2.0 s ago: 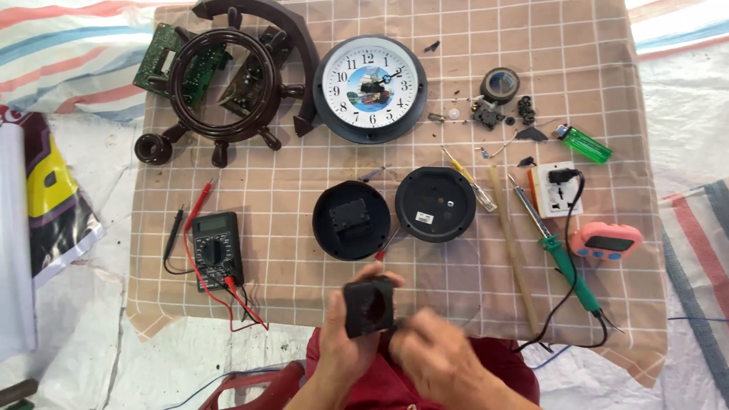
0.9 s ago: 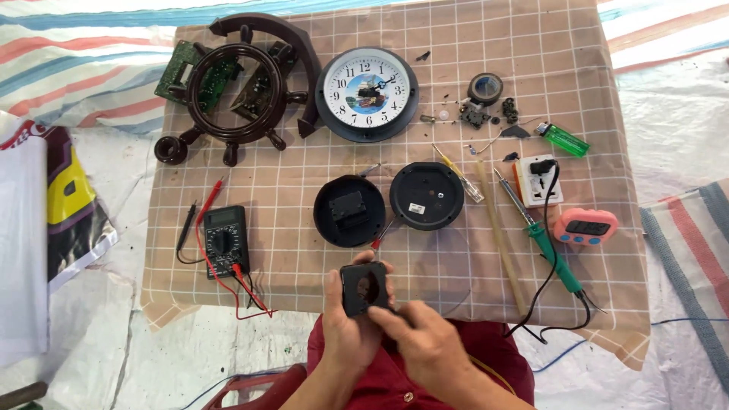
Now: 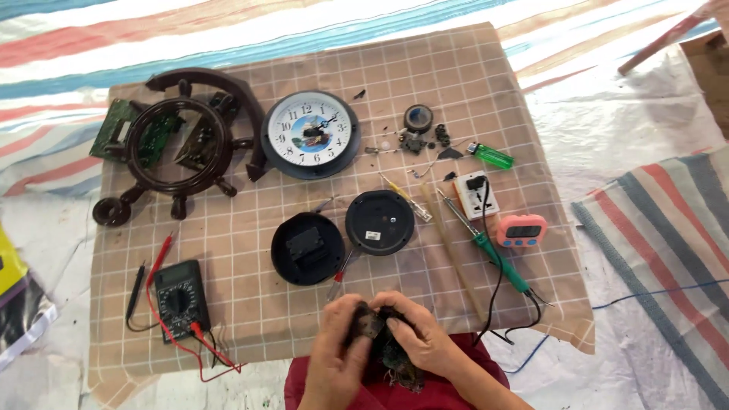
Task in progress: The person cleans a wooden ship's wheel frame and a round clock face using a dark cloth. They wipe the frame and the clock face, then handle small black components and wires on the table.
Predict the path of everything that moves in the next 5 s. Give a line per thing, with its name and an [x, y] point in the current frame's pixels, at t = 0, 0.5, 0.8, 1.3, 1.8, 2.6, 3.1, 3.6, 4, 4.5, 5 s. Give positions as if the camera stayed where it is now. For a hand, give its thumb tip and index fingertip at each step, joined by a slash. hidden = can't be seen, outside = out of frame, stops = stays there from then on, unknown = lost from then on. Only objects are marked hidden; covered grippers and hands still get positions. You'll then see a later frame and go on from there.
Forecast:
small black square clock movement: [366, 322] [356, 328] [362, 314] [376, 318] [352, 305] [279, 198] stops
dark cloth: [396, 353] [381, 326] [403, 323] [416, 304] [385, 275] [400, 219] [406, 219] [407, 222] [407, 225] [422, 229] [397, 284]
round clock face with dark rim: [310, 133] [310, 133] [310, 133] [310, 133] [310, 133] [310, 133] [315, 124] [316, 118] [319, 123] [255, 158] [327, 276]
left hand: [367, 335]/[360, 298] [364, 337]/[360, 311] [369, 329]/[369, 305] [368, 328]/[368, 299] [338, 319]/[341, 284] [266, 155]/[260, 156] [280, 143]/[281, 143] [286, 117]/[288, 126] [275, 132]/[285, 130] [198, 172]/[224, 160] [280, 336]/[285, 283]
right hand: [390, 318]/[372, 306] [384, 312]/[370, 310] [401, 320]/[388, 311] [421, 278]/[406, 277] [387, 249]/[376, 246] [395, 196]/[385, 186] [396, 199]/[387, 192] [399, 205]/[389, 197] [401, 209]/[389, 200] [426, 221]/[423, 184] [404, 260]/[383, 224]

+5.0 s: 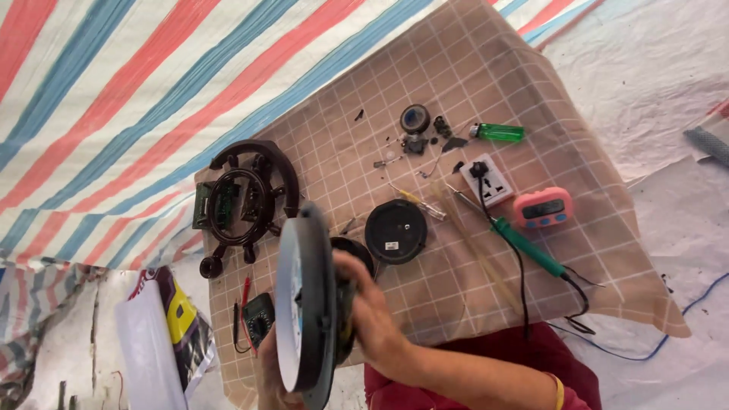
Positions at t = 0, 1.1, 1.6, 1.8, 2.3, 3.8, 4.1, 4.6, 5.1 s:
dark cloth: [346, 305] [468, 336] [439, 334] [401, 354] [418, 298] [461, 323] [399, 361] [407, 356] [375, 357]
round clock face with dark rim: [303, 305] [411, 296] [367, 285] [325, 293] [401, 373] [396, 356] [394, 361] [392, 358] [396, 352]
round black housing with square opening: [341, 319] hidden hidden hidden [389, 293] stops
left hand: [281, 356]/[295, 311] [363, 315]/[373, 303] [322, 327]/[320, 306] [281, 344]/[274, 323] [344, 369]/[356, 350] [336, 373]/[350, 362] [341, 381]/[357, 375] [339, 373]/[355, 371] [342, 366]/[358, 363]
right hand: [347, 285]/[330, 256] [453, 294]/[443, 271] [417, 286]/[408, 260] [381, 301]/[362, 278] [428, 301]/[404, 283] [450, 319]/[442, 309] [398, 351]/[388, 350] [406, 353]/[391, 340] [385, 336]/[369, 341]

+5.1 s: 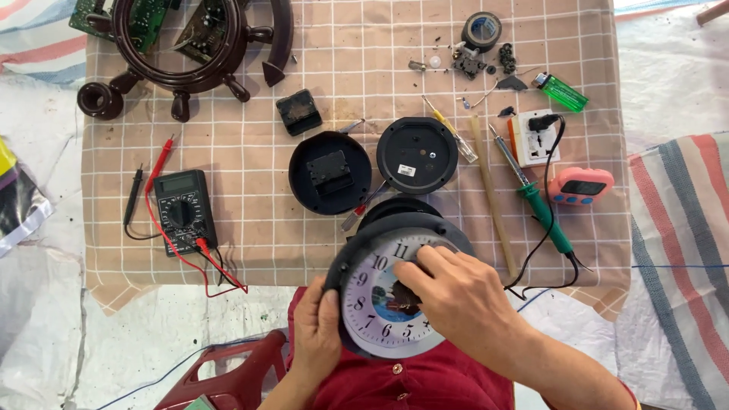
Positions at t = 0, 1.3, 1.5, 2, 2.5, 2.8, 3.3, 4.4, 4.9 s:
dark cloth: [407, 294] [409, 290] [406, 283] [417, 283] [423, 323] [426, 336] hidden [412, 327] [408, 294]
round clock face with dark rim: [400, 288] [308, 295] [313, 290] [327, 284] [361, 274] [382, 272] [401, 291] [385, 293] [386, 303]
left hand: [333, 292]/[348, 291] [340, 277]/[354, 269] [337, 288]/[352, 278] [336, 276]/[353, 265] [333, 275]/[347, 271] [311, 279]/[326, 274] [329, 313]/[356, 270] [325, 311]/[350, 278] [328, 310]/[355, 282]
right hand: [421, 271]/[405, 274] [387, 294]/[383, 290] [382, 284]/[384, 283] [395, 280]/[389, 281] [382, 347]/[376, 302] [414, 356]/[407, 331] [478, 319]/[471, 303] [418, 319]/[386, 293] [416, 292]/[399, 279]

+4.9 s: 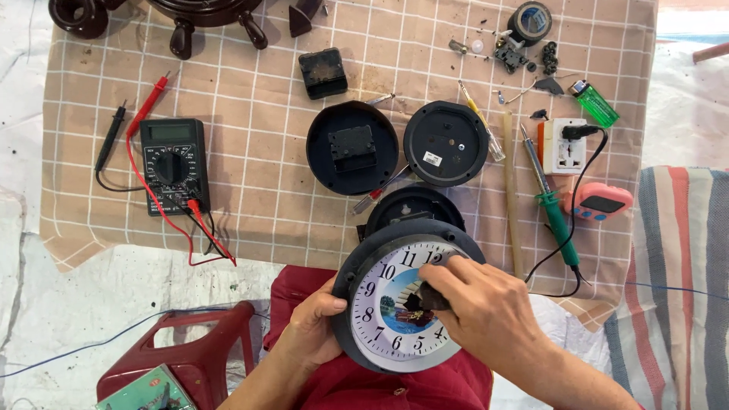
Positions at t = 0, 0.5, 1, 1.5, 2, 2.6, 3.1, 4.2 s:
dark cloth: [434, 294] [421, 291] [440, 323] [481, 288] [489, 294] [491, 283] [451, 265] [454, 321]
round clock face with dark rim: [410, 301] [409, 305] [406, 299] [401, 305] [405, 308] [403, 279] [411, 299] [407, 275]
left hand: [348, 301]/[375, 273] [348, 303]/[377, 269] [335, 286]/[373, 272] [331, 292]/[374, 276] [334, 284]/[379, 276] [337, 301]/[374, 280] [356, 320]/[391, 289] [370, 319]/[377, 276]
right hand: [442, 292]/[428, 277] [430, 278]/[419, 267] [439, 298]/[415, 283] [458, 294]/[465, 241] [468, 294]/[473, 247] [501, 272]/[488, 232] [448, 266]/[443, 268] [437, 333]/[447, 319]

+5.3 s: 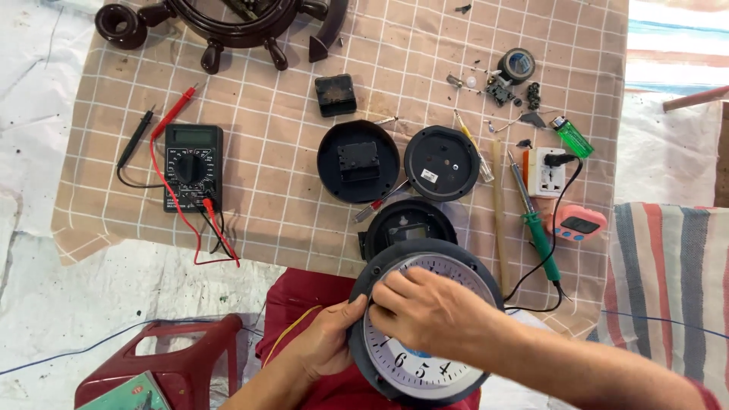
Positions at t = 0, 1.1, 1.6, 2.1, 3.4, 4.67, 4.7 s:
dark cloth: hidden [445, 255] [432, 282] [395, 277] [419, 317] [438, 313] [437, 313]
round clock face with dark rim: [427, 323] [410, 293] [399, 278] [401, 273] [408, 292] stops
left hand: [364, 300]/[388, 303] [348, 293]/[378, 283] [339, 288]/[368, 272] [348, 297]/[373, 274] [347, 314]/[377, 290] [347, 306]/[381, 290] [347, 305]/[381, 288]
right hand: [389, 299]/[384, 304] [453, 261]/[439, 257] [435, 295]/[428, 287] [399, 286]/[387, 273] [423, 322]/[407, 292] [442, 317]/[419, 292] [439, 318]/[420, 294]

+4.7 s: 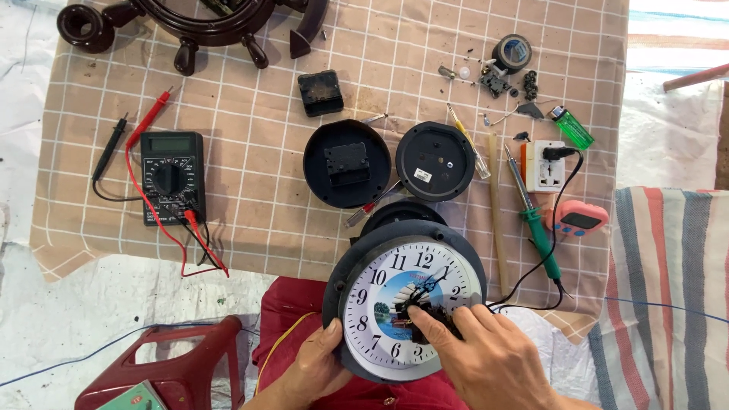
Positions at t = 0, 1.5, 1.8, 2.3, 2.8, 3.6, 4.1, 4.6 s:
dark cloth: [435, 325] [450, 281] [438, 295] [550, 263] [484, 225] stops
round clock face with dark rim: [408, 304] [397, 305] [401, 301] [354, 281] [369, 279] [383, 290] stops
left hand: [341, 317]/[377, 296] [332, 318]/[362, 298] [334, 310]/[367, 294] [312, 325]/[308, 300] [301, 299]/[331, 273] [318, 309]/[348, 286] stops
right hand: [437, 330]/[416, 306] [446, 287]/[425, 272] [431, 301]/[412, 279] [549, 251]/[543, 228] [436, 267]/[428, 268] [440, 269]/[426, 267] [418, 270]/[410, 267] [407, 290]/[410, 287]

